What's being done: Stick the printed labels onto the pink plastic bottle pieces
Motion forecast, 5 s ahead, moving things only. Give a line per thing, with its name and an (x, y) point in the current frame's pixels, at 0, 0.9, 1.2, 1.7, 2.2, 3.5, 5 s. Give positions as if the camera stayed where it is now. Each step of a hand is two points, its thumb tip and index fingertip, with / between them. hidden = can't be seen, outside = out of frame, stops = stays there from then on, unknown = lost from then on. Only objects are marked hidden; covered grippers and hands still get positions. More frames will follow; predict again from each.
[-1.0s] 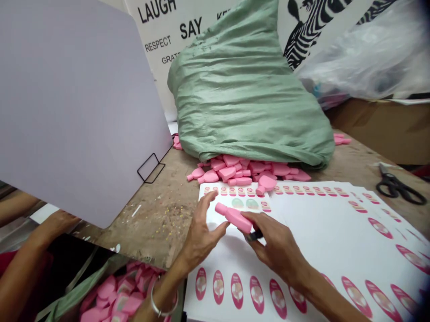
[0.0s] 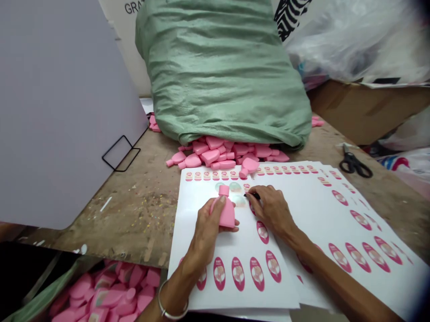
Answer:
pink plastic bottle: (226, 210) (227, 203) (231, 203) (231, 205) (226, 204) hidden hidden
pink plastic bottle: (249, 166) (249, 166) (249, 166) (249, 166) (249, 166) (234, 220) (208, 204)
small black blade tool: (254, 196) (267, 202) (263, 209) (262, 214) (259, 210) (253, 200) (250, 198)
pale green label: (238, 200) (242, 197) (234, 204) (232, 207) (230, 208) hidden hidden
pale green label: (222, 203) (222, 203) (222, 203) (222, 203) (222, 203) (222, 203) (227, 194)
left hand: (226, 197)/(230, 205) (221, 190)/(230, 197) (216, 189)/(239, 197) (214, 191)/(237, 194) (238, 210)/(236, 199) (197, 268)/(195, 238) (203, 193)/(214, 198)
right hand: (249, 195)/(249, 195) (252, 198)/(257, 201) (246, 204)/(243, 198) (242, 208)/(240, 198) (242, 207)/(246, 189) (231, 199)/(239, 204) (233, 195)/(238, 198)

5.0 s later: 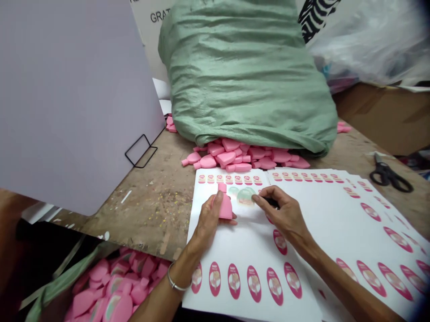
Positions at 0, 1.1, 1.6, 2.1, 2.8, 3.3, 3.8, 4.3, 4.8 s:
pink plastic bottle: (224, 205) (225, 206) (183, 204) (169, 188) stops
pink plastic bottle: (239, 167) (239, 167) (239, 167) (233, 188) (238, 194) (237, 200) stops
small black blade tool: (270, 201) (251, 207) (258, 167) (253, 189) (264, 186) (263, 191) (265, 192) (270, 195) (268, 202)
pale green label: (245, 196) (226, 207) (187, 205) hidden hidden hidden hidden hidden hidden
pale green label: (250, 192) (250, 192) (250, 192) (250, 192) (250, 192) (250, 192) (251, 196) (250, 195) (241, 201)
left hand: (222, 192)/(231, 199) (234, 208)/(234, 200) (194, 212)/(191, 202) (239, 182)/(244, 181) (249, 187)/(244, 188) (247, 193)/(243, 194) (246, 194)/(243, 194) (246, 192)/(243, 194) (224, 184)/(245, 192)
right hand: (252, 198)/(257, 201) (238, 205)/(239, 196) (249, 172)/(249, 164) (244, 188)/(245, 196) (261, 185)/(261, 187) (261, 190)/(263, 193) (259, 193)/(262, 196) (260, 193)/(266, 195) (249, 198)/(245, 193)

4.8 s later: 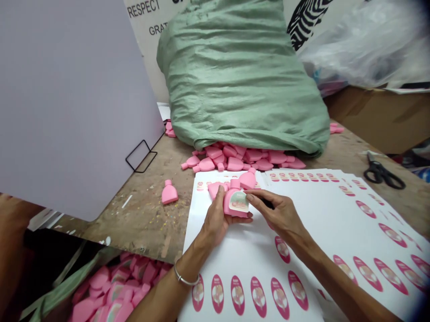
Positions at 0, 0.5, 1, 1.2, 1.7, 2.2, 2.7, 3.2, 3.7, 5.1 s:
pink plastic bottle: (235, 200) (235, 201) (193, 218) (165, 213) (158, 225) stops
pink plastic bottle: (248, 179) (248, 179) (248, 179) (247, 180) (235, 217) (226, 205) (226, 206) (226, 204) (227, 202) (229, 231)
small black blade tool: (265, 201) (261, 202) (265, 183) (253, 177) (255, 215) (247, 194) (247, 195) (248, 197) (254, 204) (256, 191)
pale green label: (239, 201) (238, 204) (197, 223) hidden hidden hidden hidden hidden hidden hidden
pale green label: (233, 194) (233, 194) (233, 194) (233, 194) (233, 194) (233, 194) (233, 194) (233, 196) (228, 203) (228, 234)
left hand: (222, 185)/(242, 193) (237, 193)/(244, 192) (203, 226)/(203, 215) (169, 221)/(165, 200) (236, 199)/(244, 206) (231, 194)/(230, 198) (231, 194)/(229, 200) (229, 194)/(229, 196) (216, 186)/(232, 189) (238, 237)/(240, 218)
right hand: (246, 198)/(243, 193) (246, 199)/(244, 192) (246, 186)/(254, 177) (242, 184)/(253, 173) (244, 223)/(243, 199) (245, 193)/(245, 196) (245, 193)/(246, 196) (240, 196)/(246, 198) (238, 201)/(235, 198) (237, 199)/(242, 182)

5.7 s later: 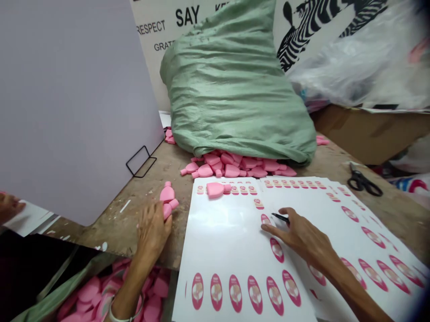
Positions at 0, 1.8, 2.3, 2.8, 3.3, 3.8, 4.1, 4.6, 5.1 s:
pink plastic bottle: (168, 209) (178, 225) stops
pink plastic bottle: (217, 190) (227, 252) (219, 270) (223, 265) (220, 264) (224, 276) (221, 273) (219, 272) (182, 235)
small black blade tool: (282, 218) (424, 242) (261, 260) (257, 259) (283, 265) (263, 290) (254, 286) (260, 259) (250, 178)
pale green label: hidden (270, 268) (265, 263) (260, 260) (256, 256) (229, 281) (224, 281) (221, 280) (183, 237)
left hand: (167, 215)/(165, 204) (225, 244)/(226, 242) (224, 258)/(228, 261) (227, 255)/(228, 251) (221, 254)/(230, 253) (204, 257)/(228, 261) (199, 255)/(224, 261) (233, 286)/(233, 267) (188, 230)/(190, 232)
right hand: (264, 221)/(276, 214) (386, 234)/(396, 237) (259, 258)/(257, 258) (251, 257)/(254, 262) (262, 263)/(264, 258) (242, 286)/(236, 270) (236, 285)/(233, 270) (234, 273)/(242, 238) (242, 183)/(244, 177)

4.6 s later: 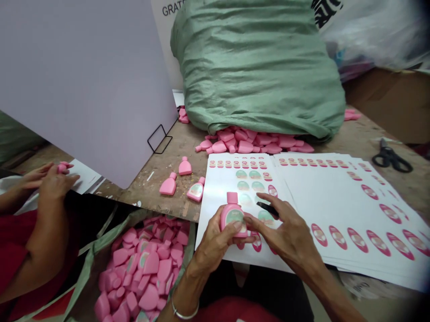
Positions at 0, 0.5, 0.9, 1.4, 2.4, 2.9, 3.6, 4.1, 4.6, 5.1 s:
pink plastic bottle: (232, 217) (201, 195) (186, 180) (194, 189) stops
pink plastic bottle: hidden (245, 145) (249, 147) (247, 219) (256, 221) (254, 221) (251, 219) (207, 191) (181, 182) (189, 183)
pink plastic bottle: hidden hidden hidden hidden hidden hidden hidden hidden (237, 155) (237, 206)
small black blade tool: (267, 209) (264, 151) (268, 148) (295, 197) (306, 215) (285, 222) (281, 212) (254, 160) (256, 156) (283, 195)
pale green label: (234, 220) (203, 195) hidden hidden hidden hidden hidden hidden hidden hidden
pale green label: hidden (266, 216) (266, 216) (266, 216) (279, 214) (256, 225) (253, 222) hidden hidden hidden
left hand: (244, 222)/(244, 213) (207, 189)/(208, 192) (194, 185)/(186, 172) (260, 213)/(261, 218) (265, 213)/(263, 211) (241, 201)/(260, 207) (264, 231)/(260, 212) (210, 202)/(209, 183) (209, 186)/(203, 166) (247, 201)/(246, 203)
right hand: (244, 217)/(253, 196) (256, 155)/(258, 151) (259, 153)/(259, 150) (287, 201)/(279, 198) (288, 212)/(294, 215) (266, 218)/(260, 214) (262, 214)/(265, 199) (243, 162)/(246, 158) (249, 158)/(251, 159) (277, 192)/(275, 192)

